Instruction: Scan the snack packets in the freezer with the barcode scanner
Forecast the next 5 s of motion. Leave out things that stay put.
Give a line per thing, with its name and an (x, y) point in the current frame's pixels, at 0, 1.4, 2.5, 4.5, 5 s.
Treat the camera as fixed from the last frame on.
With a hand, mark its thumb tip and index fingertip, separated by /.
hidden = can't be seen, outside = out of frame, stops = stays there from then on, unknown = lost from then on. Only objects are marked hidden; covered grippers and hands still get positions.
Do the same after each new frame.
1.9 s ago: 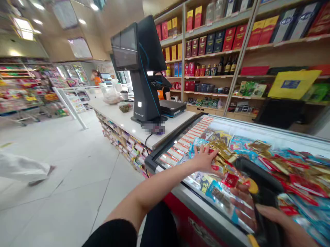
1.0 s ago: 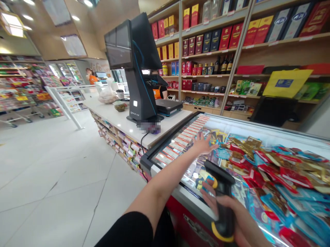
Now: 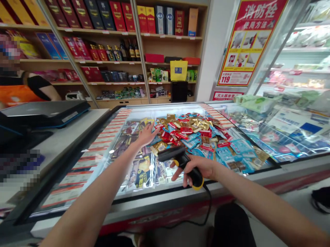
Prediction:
black and yellow barcode scanner: (183, 161) (189, 154) (167, 125) (159, 134) (165, 128)
blue snack packet: hidden hidden (147, 134) hidden (123, 133)
right hand: (186, 172)/(172, 167) (197, 163)/(188, 166) (168, 117)/(164, 123) (157, 126)/(158, 134) (164, 120)/(163, 128)

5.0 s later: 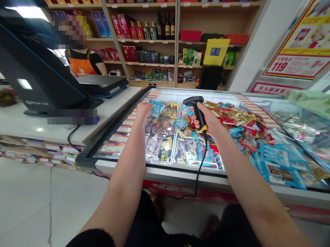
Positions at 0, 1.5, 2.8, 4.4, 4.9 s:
blue snack packet: (156, 108) (137, 121) stops
blue snack packet: (181, 123) (173, 110) (178, 110) (148, 121) (148, 123)
left hand: (152, 107)/(152, 107) (171, 114)/(172, 110) (177, 115)/(173, 113) (146, 116)/(142, 111) (190, 133)/(184, 126)

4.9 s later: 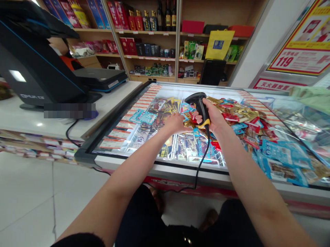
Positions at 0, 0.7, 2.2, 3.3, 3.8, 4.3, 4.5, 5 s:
black and yellow barcode scanner: (201, 108) (200, 108) (192, 111) (198, 108) (202, 106) (202, 106) (199, 107) (191, 113)
gold snack packet: (188, 123) (181, 114) (169, 103) (157, 105) (143, 111) (146, 112) stops
gold snack packet: hidden hidden hidden hidden hidden (181, 106) (175, 105) (169, 105)
left hand: (191, 130)/(185, 122) (177, 123)/(175, 116) (170, 106)/(165, 105) (150, 102)/(149, 100) (162, 106)/(159, 106) (182, 110)/(177, 112) (172, 108)/(171, 108) (168, 107)/(165, 106)
right hand: (202, 99)/(198, 105) (202, 99)/(197, 106) (191, 105)/(192, 115) (198, 99)/(196, 108) (203, 98)/(200, 105) (202, 98)/(199, 105) (200, 99)/(197, 107) (190, 106)/(188, 114)

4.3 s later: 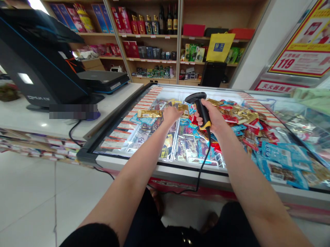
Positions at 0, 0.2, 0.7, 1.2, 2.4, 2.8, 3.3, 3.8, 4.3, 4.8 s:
black and yellow barcode scanner: (201, 108) (198, 109) (190, 114) (189, 114) (203, 108) (217, 103) (217, 106) (194, 112) (191, 116) (191, 118)
gold snack packet: (181, 108) (175, 107) (168, 107) (166, 107) (154, 113) (156, 119) stops
red snack packet: hidden hidden hidden hidden hidden (196, 119) (192, 120) (167, 112) (165, 114) (165, 115)
left hand: (182, 112)/(177, 113) (172, 110)/(171, 110) (168, 108)/(165, 108) (167, 108)/(165, 107) (146, 108)/(144, 102) (184, 112)/(182, 114) (194, 118)/(187, 117) (163, 110)/(162, 109) (161, 108)/(161, 108) (164, 107)/(161, 110)
right hand: (201, 100)/(198, 107) (199, 100)/(196, 109) (189, 107)/(187, 115) (187, 108)/(187, 117) (203, 100)/(200, 109) (218, 94)/(211, 103) (217, 97)/(211, 105) (192, 104)/(191, 112) (189, 110)/(188, 118) (189, 112)/(190, 121)

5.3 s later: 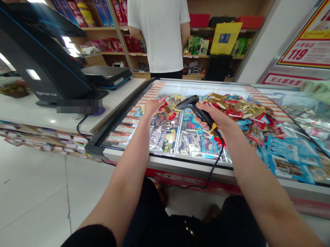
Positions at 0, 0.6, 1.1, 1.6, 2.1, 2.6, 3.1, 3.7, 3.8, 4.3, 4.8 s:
black and yellow barcode scanner: (199, 110) (225, 105) (224, 104) (218, 106) (199, 111) (199, 112) (206, 109) (217, 106) (218, 105) (218, 105) (212, 108)
red snack packet: (168, 110) (176, 117) stops
red snack packet: hidden hidden (200, 109) (188, 106) (174, 103) (174, 103) (166, 105) (161, 107) (161, 108) (161, 108) hidden
blue snack packet with clear window: hidden hidden hidden hidden hidden hidden hidden hidden (190, 107) (191, 107) (177, 105)
left hand: (165, 103)/(164, 105) (177, 106)/(172, 105) (202, 109)/(196, 111) unknown
right hand: (196, 104)/(197, 113) (224, 97)/(222, 106) (224, 97)/(221, 106) (217, 99)/(214, 108) (198, 104)/(197, 113) (198, 106)/(197, 115) (205, 103)/(204, 112) (217, 99)/(211, 105) (218, 98)/(210, 104) (218, 97)/(212, 104) (211, 100)/(206, 108)

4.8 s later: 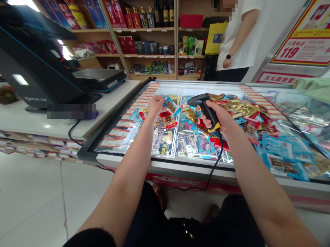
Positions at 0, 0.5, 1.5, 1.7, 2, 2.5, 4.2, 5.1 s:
black and yellow barcode scanner: (206, 108) (200, 112) (201, 110) (202, 110) (202, 110) (209, 107) (202, 109) (194, 116)
blue snack packet with clear window: (172, 106) (172, 107) (174, 106) (173, 106) (157, 108) (152, 110) (146, 111) (146, 111)
gold snack packet: (190, 115) (190, 115) (190, 115) (190, 115) (190, 115) (190, 115) (179, 111) hidden
left hand: (163, 99)/(163, 100) (166, 102)/(165, 101) (168, 103)/(165, 101) (167, 103)/(164, 101) (155, 98)/(156, 97) (157, 107)/(148, 101) (176, 115)/(175, 113) unknown
right hand: (205, 101)/(201, 109) (199, 104)/(196, 112) (201, 102)/(197, 110) (202, 102)/(198, 110) (203, 101)/(200, 111) (209, 98)/(201, 104) (202, 102)/(197, 110) (192, 111)/(193, 121)

